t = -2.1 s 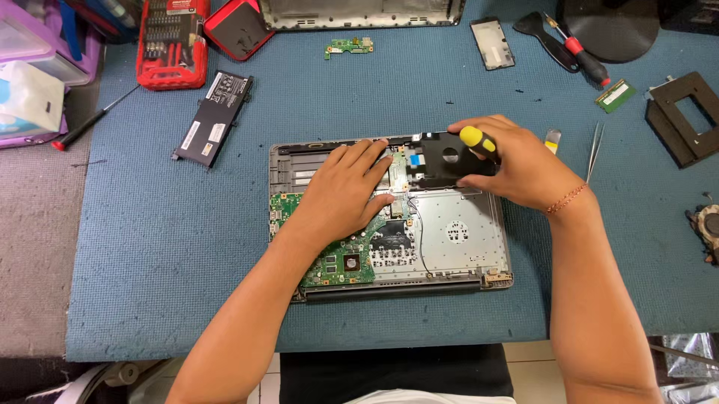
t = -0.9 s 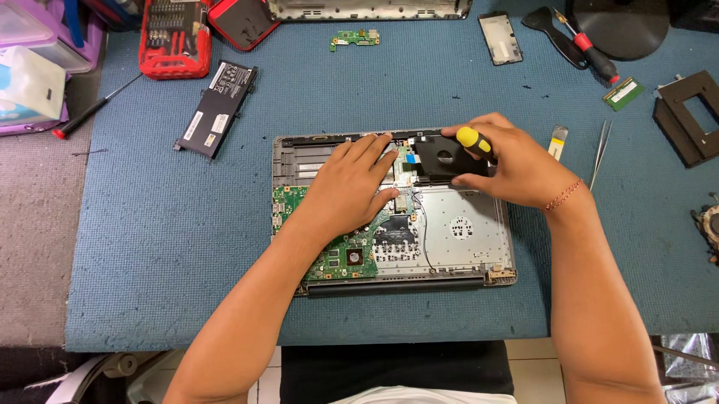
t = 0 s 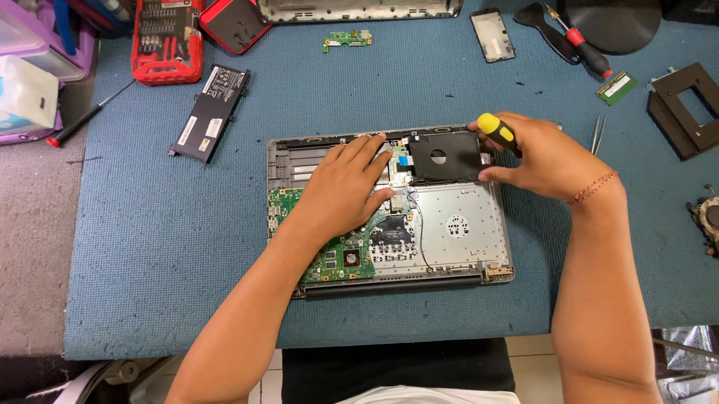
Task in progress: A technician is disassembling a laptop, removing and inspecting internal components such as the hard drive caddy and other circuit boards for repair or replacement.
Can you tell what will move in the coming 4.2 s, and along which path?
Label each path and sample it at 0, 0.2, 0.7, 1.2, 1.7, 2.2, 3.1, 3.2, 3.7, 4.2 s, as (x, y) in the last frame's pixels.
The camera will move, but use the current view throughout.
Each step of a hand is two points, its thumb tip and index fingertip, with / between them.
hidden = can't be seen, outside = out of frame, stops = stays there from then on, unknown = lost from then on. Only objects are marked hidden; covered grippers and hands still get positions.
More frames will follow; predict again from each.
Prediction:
yellow and black screwdriver: (499, 132) (494, 137) (498, 133) (500, 130) (495, 134) (455, 156) (470, 141) (469, 135) (469, 134) (513, 128)
black hard drive in caddy: (445, 158) (445, 159) (443, 157) (444, 156) (442, 158) (425, 161) (430, 156) (431, 159) (446, 170) (462, 162)
left hand: (393, 192)/(389, 151) (392, 194)/(389, 153) (392, 192)/(389, 151) (393, 193)/(390, 152) (392, 192)/(389, 152) (389, 195)/(388, 154) (391, 193)/(387, 155) (390, 193)/(386, 154) (420, 205)/(424, 157) (435, 185)/(435, 164)
right hand: (481, 179)/(484, 149) (480, 187)/(494, 155) (479, 184)/(473, 140) (484, 178)/(471, 134) (477, 185)/(478, 142) (432, 184)/(454, 163) (434, 153)/(458, 156) (434, 163)/(443, 144) (451, 147)/(445, 144) (485, 177)/(496, 146)

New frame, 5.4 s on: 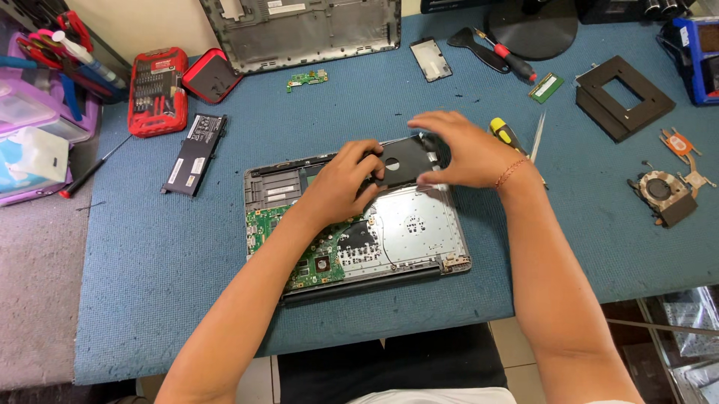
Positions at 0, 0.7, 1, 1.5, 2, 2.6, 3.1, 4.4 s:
left hand: (378, 185)/(375, 178) (357, 192)/(354, 143) (364, 191)/(360, 149) (363, 188)/(360, 148) (363, 189)/(361, 147) (362, 190)/(360, 149) (362, 190)/(360, 149) (352, 195)/(351, 147)
right hand: (422, 182)/(412, 124) (411, 196)/(398, 143) (412, 196)/(403, 149) (416, 185)/(402, 142) (416, 185)/(417, 133) (414, 179)/(414, 144) (413, 157)/(412, 144) (390, 187)/(379, 159)

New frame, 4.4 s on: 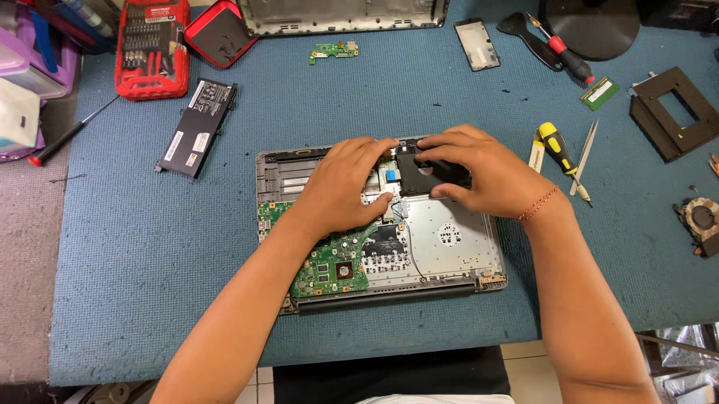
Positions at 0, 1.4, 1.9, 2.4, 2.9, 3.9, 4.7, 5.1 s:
left hand: (384, 197)/(391, 142) (386, 195)/(395, 148) (387, 195)/(396, 149) (394, 194)/(414, 178) (367, 190)/(366, 169) (372, 185)/(373, 166) (369, 185)/(378, 179) (377, 181)/(388, 171)
right hand: (431, 194)/(421, 160) (429, 197)/(415, 166) (436, 201)/(420, 157) (545, 134)/(562, 137) (408, 180)/(405, 158) (392, 178)/(389, 169) (397, 176)/(400, 162) (396, 174)/(397, 165)

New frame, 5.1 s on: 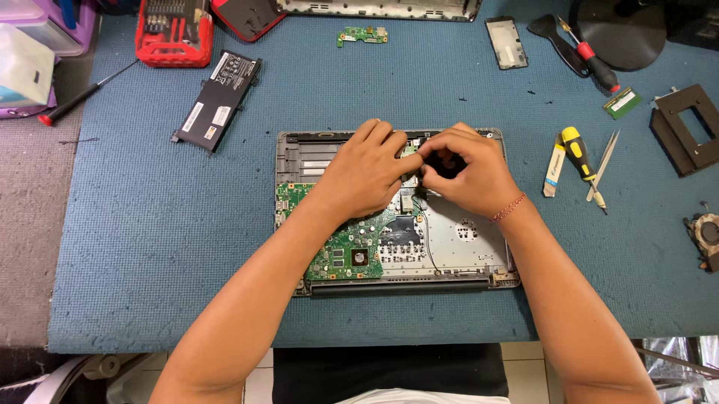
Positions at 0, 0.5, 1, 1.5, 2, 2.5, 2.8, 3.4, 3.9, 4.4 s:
left hand: (399, 171)/(411, 162) (387, 176)/(391, 155) (387, 176)/(390, 155) (388, 174)/(391, 159) (388, 174)/(391, 161) (390, 174)/(391, 162) (390, 173)/(393, 161) (391, 173)/(398, 167) (393, 174)/(398, 166) (384, 172)/(399, 165)
right hand: (421, 165)/(423, 155) (414, 170)/(416, 169) (416, 172)/(420, 160) (416, 173)/(420, 159) (415, 171)/(422, 159) (417, 171)/(424, 161) (416, 172)/(424, 162) (417, 173)/(425, 161) (416, 174)/(425, 157) (451, 150)/(456, 139)

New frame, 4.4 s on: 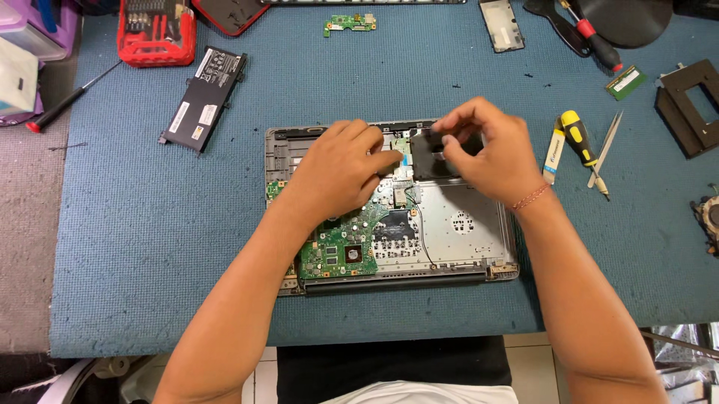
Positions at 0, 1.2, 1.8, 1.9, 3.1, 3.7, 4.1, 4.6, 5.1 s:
black hard drive in caddy: (436, 157) (451, 151) (454, 152) (453, 152) (458, 153) (462, 155) (455, 153) (459, 152) (451, 151)
left hand: (375, 167)/(391, 159) (392, 193)/(427, 171) (386, 192)/(423, 163) (386, 192)/(423, 163) (425, 198)/(433, 150) (432, 180)/(439, 136) (404, 173)/(411, 116) (355, 164)/(351, 110) (362, 174)/(356, 121)
right hand: (444, 141)/(448, 129) (487, 158)/(486, 128) (488, 175)/(492, 124) (489, 170)/(491, 124) (477, 183)/(484, 126) (483, 167)/(478, 136) (482, 161)/(489, 133) (459, 181)/(467, 129) (451, 186)/(455, 131)

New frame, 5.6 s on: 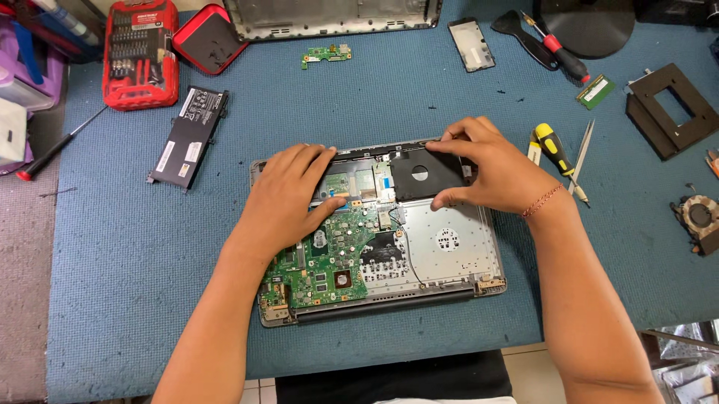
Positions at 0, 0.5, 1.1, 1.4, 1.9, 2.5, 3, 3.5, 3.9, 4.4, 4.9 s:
black hard drive in caddy: (426, 173) (429, 172) (428, 173) (428, 174) (465, 184) (506, 238) (506, 238) (506, 238) (506, 238) (376, 344) (376, 334)
opened laptop chassis: (377, 229) (377, 229) (377, 229) (377, 229) (376, 227) (382, 237) (398, 242) (408, 241) (378, 261) (362, 297) (357, 282)
left hand: (342, 200)/(332, 151) (342, 199)/(331, 150) (340, 198)/(331, 151) (352, 201)/(344, 154) (451, 211)/(455, 154) (362, 326)/(259, 269) (319, 294)/(236, 190) (311, 226)/(278, 105) outside/(390, 348) outside outside/(406, 401)
right hand: (432, 207)/(432, 151) (459, 163)/(452, 149) (459, 157)/(455, 148) (455, 151)/(453, 143) (459, 151)/(469, 135) (477, 150)/(456, 138) (527, 218)/(503, 211) (538, 326)/(491, 278) (465, 399)/(439, 319) outside/(430, 342) outside/(432, 318)

